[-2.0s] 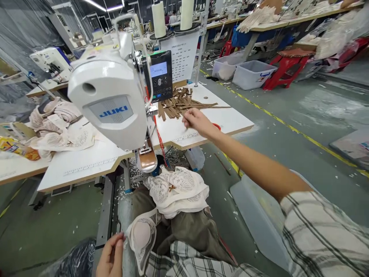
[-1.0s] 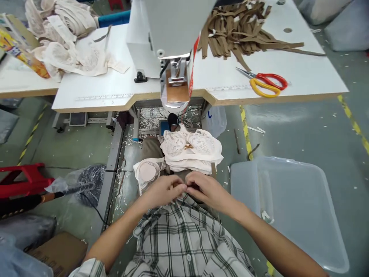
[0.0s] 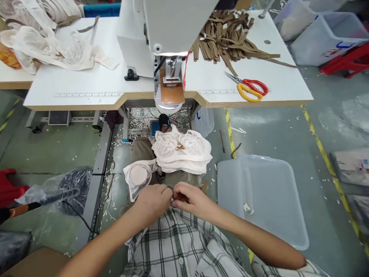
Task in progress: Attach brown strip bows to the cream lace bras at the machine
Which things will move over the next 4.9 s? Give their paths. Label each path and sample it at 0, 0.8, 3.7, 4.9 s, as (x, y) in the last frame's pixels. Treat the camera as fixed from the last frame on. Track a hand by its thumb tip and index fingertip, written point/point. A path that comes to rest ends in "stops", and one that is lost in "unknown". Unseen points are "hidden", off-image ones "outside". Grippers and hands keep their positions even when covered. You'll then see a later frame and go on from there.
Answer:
brown fabric strap: (172, 197) (168, 190) hidden (181, 177)
left hand: (167, 195)/(166, 199) (160, 183)/(162, 184) (219, 160)/(207, 161) (143, 179)/(138, 182)
right hand: (173, 202)/(176, 201) (174, 197)/(179, 197) (234, 197)/(230, 196) (227, 172)/(226, 171)

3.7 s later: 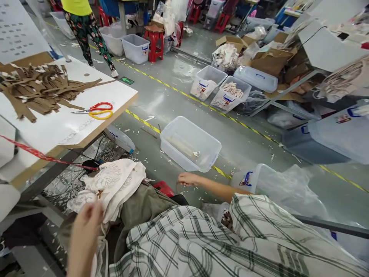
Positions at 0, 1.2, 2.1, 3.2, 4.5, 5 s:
brown fabric strap: hidden (114, 233) hidden hidden (112, 192) (115, 188)
cream lace bra piece: (99, 258) (99, 258) (105, 266) outside outside outside
left hand: (121, 189)/(121, 195) outside outside outside outside outside
right hand: (174, 179)/(174, 179) (137, 187)/(140, 184) (87, 271)/(88, 272) outside (95, 154)/(101, 150) (93, 150)/(104, 149)

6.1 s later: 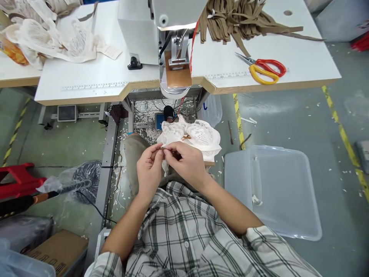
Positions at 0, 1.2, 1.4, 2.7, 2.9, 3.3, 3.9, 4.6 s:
brown fabric strap: (208, 163) (209, 161) (209, 160) (167, 154) (170, 158) (155, 152) (150, 148) (169, 147)
cream lace bra piece: (165, 158) (169, 153) (169, 152) (171, 160) (172, 155) (165, 142) (175, 155) (178, 157)
left hand: (162, 150)/(162, 145) (164, 150)/(166, 143) (165, 149)/(165, 142) (164, 155)/(165, 158) (163, 157)/(163, 162) (143, 152)/(145, 155) (108, 132)/(105, 138) (164, 149)/(166, 147)
right hand: (167, 151)/(164, 153) (172, 149)/(172, 153) (171, 149)/(171, 153) (168, 154)/(169, 153) (170, 150)/(161, 147) (162, 150)/(163, 158) (178, 134)/(174, 150) (174, 148)/(170, 153)

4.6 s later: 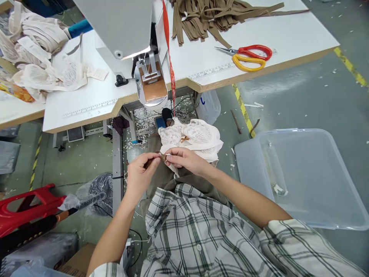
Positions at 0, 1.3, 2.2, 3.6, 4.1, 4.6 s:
brown fabric strap: (163, 156) (166, 160) (172, 136) (185, 172) (158, 175) (159, 172)
cream lace bra piece: (172, 165) (172, 165) (171, 168) (170, 177) hidden hidden
left hand: (158, 159)/(160, 156) (164, 163)/(166, 164) (162, 161)/(165, 162) (157, 168)/(155, 163) (157, 179)/(154, 174) (161, 176)/(158, 173)
right hand: (165, 157)/(164, 162) (170, 160)/(171, 164) (191, 126)/(186, 133) (196, 157)/(193, 157) (161, 171)/(162, 173) (162, 170)/(160, 170)

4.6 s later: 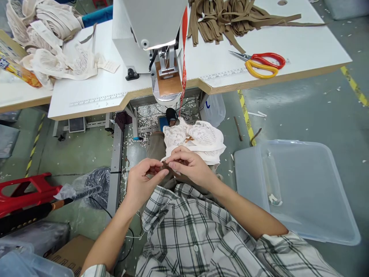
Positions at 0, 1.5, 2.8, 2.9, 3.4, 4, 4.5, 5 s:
left hand: (166, 170)/(163, 168) (163, 168)/(165, 162) (162, 167)/(163, 159) (161, 167)/(161, 163) (159, 169)/(160, 171) (166, 168)/(169, 167) (163, 164)/(166, 162) (164, 169)/(164, 170)
right hand: (168, 165)/(165, 165) (164, 164)/(167, 164) (163, 164)/(165, 163) (164, 164)/(165, 164) (163, 169)/(164, 166) (168, 167)/(166, 167) (191, 149)/(191, 149) (173, 166)/(173, 165)

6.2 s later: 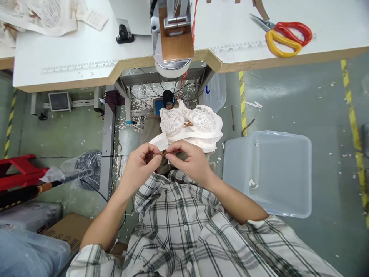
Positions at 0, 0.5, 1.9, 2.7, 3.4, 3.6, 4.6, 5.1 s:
brown fabric strap: (164, 155) (163, 155) (152, 166) (81, 156) (49, 195) (43, 202) (15, 74) hidden
cream lace bra piece: (160, 142) (158, 143) (162, 145) (157, 147) (153, 166) (152, 165) (121, 160) (128, 153)
left hand: (160, 156)/(159, 157) (161, 161)/(160, 161) (140, 166)/(138, 168) outside unknown
right hand: (167, 155)/(166, 152) (165, 156)/(165, 153) (162, 167)/(162, 168) (142, 165)/(131, 157) (140, 173)/(121, 176) (139, 175)/(118, 179) (128, 168)/(126, 171) unknown

